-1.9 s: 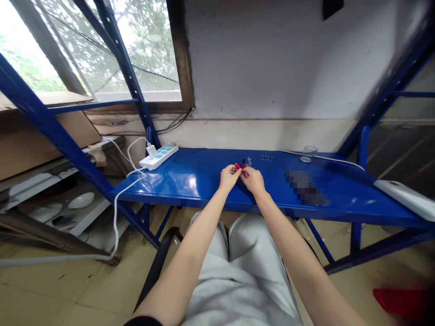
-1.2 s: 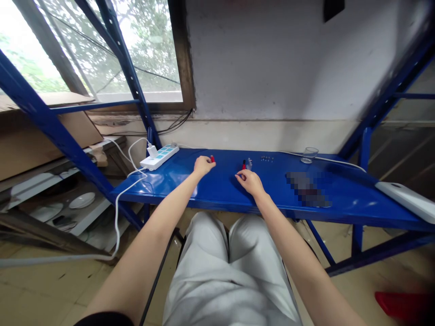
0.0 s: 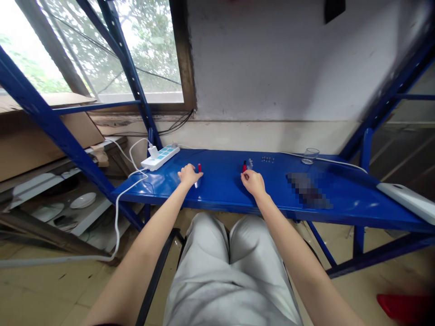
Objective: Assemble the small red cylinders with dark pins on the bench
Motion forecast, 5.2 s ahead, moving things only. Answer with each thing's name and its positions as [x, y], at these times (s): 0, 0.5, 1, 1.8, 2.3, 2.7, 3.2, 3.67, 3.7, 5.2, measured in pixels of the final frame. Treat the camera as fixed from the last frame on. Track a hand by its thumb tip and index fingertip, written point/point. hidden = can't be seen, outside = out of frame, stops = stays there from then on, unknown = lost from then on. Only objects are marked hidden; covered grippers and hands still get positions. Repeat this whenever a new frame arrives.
small red cylinder: [245, 168] [245, 168] [241, 168] [236, 169] [239, 170] [241, 169] [240, 169] [241, 170] [241, 170] [207, 167]
left hand: [202, 173]/[195, 170] [236, 171]/[238, 165] [242, 174]/[248, 163] [234, 170]/[234, 168] [237, 169]/[237, 169] [236, 169]/[237, 169] [235, 167]/[236, 168] [239, 168]/[239, 167] [239, 169]/[240, 167] [207, 165]/[209, 165]
right hand: [243, 174]/[242, 178] [248, 175]/[247, 179] [252, 176]/[251, 176] [248, 174]/[251, 173] [248, 174]/[250, 174] [247, 175]/[248, 176] [247, 176]/[248, 177] [247, 175]/[247, 176] [247, 174]/[247, 176] [239, 174]/[240, 176]

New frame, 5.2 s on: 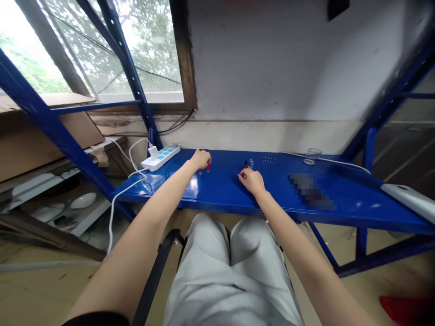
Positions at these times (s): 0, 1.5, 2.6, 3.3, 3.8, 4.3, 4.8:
left hand: [207, 165]/[209, 166] [202, 166]/[206, 167] [245, 174]/[248, 163] [236, 170]/[237, 168] [234, 170]/[235, 168] [233, 170]/[234, 167] [236, 170]/[240, 168]
right hand: [240, 175]/[241, 177] [240, 174]/[241, 177] [253, 175]/[253, 173] [250, 173]/[252, 173] [249, 173]/[249, 174] [247, 176]/[247, 177] [246, 174]/[245, 176]

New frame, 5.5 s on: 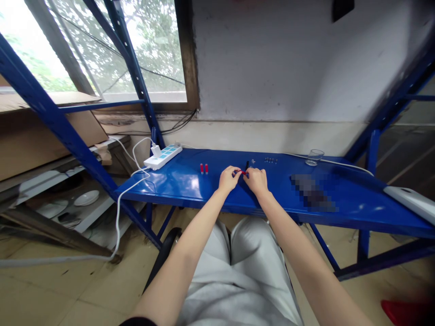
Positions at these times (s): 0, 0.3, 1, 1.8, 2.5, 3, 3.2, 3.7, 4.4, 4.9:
small red cylinder: [243, 172] [240, 169] [214, 167] stops
left hand: [241, 172]/[241, 171] [238, 166]/[238, 167] [210, 163]/[214, 165] [208, 165]/[212, 166] [209, 164]/[212, 166] [211, 166]/[213, 163] [224, 161]/[225, 159] [244, 172]/[247, 158] [242, 169]/[244, 168] [237, 171]/[237, 169]

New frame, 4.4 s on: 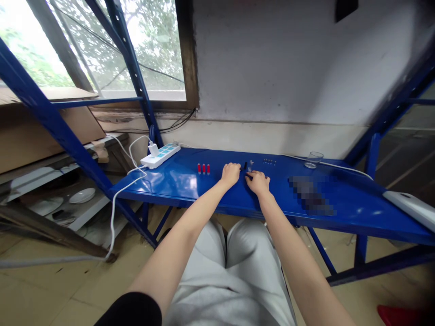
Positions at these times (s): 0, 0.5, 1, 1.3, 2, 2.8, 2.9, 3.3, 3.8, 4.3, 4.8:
small black cylinder with pin: [242, 169] [238, 171] [235, 169] [234, 169] [233, 169] [235, 170] [235, 170] [237, 171] [239, 170] [232, 165] [216, 169]
clear plastic tube: hidden hidden [248, 168] [244, 168] [241, 170] [239, 170] [238, 171] hidden hidden hidden hidden
left hand: [240, 170]/[241, 169] [234, 172]/[235, 170] [231, 171]/[231, 169] [230, 170]/[230, 169] [227, 171]/[229, 169] [231, 170]/[232, 166] [230, 168]/[232, 166] [233, 168]/[234, 166] [236, 169]/[236, 166] [229, 163]/[232, 161] [214, 166]/[217, 168]
right hand: [247, 176]/[246, 174] [245, 176]/[245, 172] [245, 176]/[245, 172] [243, 175]/[243, 176] [247, 170]/[245, 171] [242, 173]/[241, 168] [241, 174]/[240, 168] [240, 175]/[238, 167] [241, 174]/[239, 166] [240, 173]/[241, 160] [242, 174]/[239, 166]

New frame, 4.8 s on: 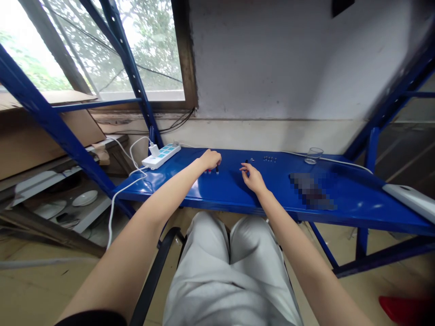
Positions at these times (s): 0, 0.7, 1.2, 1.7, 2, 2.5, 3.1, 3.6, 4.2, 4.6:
small black cylinder with pin: [247, 162] [247, 162] [247, 162] [247, 162] [247, 162] [246, 164] [240, 170] [238, 170] stops
left hand: [215, 165]/[218, 167] [213, 164]/[216, 166] [214, 166]/[216, 165] [235, 165]/[239, 156] [243, 172]/[244, 157] [244, 166]/[247, 161] [236, 171]/[238, 169] [233, 171]/[234, 170] stops
right hand: [243, 172]/[240, 164] [244, 172]/[240, 166] [244, 172]/[241, 166] [259, 169]/[257, 163] [257, 171]/[255, 165] [251, 173]/[249, 169] [245, 171]/[247, 167] [245, 170]/[245, 167] [253, 163]/[251, 163] [252, 164]/[251, 165]

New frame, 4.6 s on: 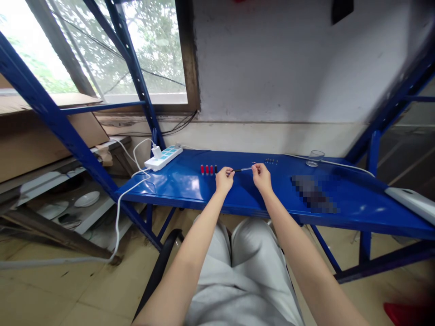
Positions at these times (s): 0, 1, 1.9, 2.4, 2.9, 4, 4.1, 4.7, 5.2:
small black cylinder with pin: [237, 170] [248, 166] [222, 168] [222, 169] [221, 167] [221, 167] [221, 167] [221, 167] hidden
left hand: [233, 172]/[233, 171] [247, 167]/[249, 166] [219, 165]/[223, 167] [220, 167]/[223, 166] [237, 167]/[238, 173] [230, 170]/[231, 178] [230, 170]/[231, 178] [229, 169]/[231, 177] [224, 170]/[222, 163]
right hand: [254, 166]/[253, 168] [251, 169]/[248, 165] [249, 170]/[246, 168] [249, 170]/[246, 169] [248, 169]/[245, 174] [246, 170]/[245, 179] stops

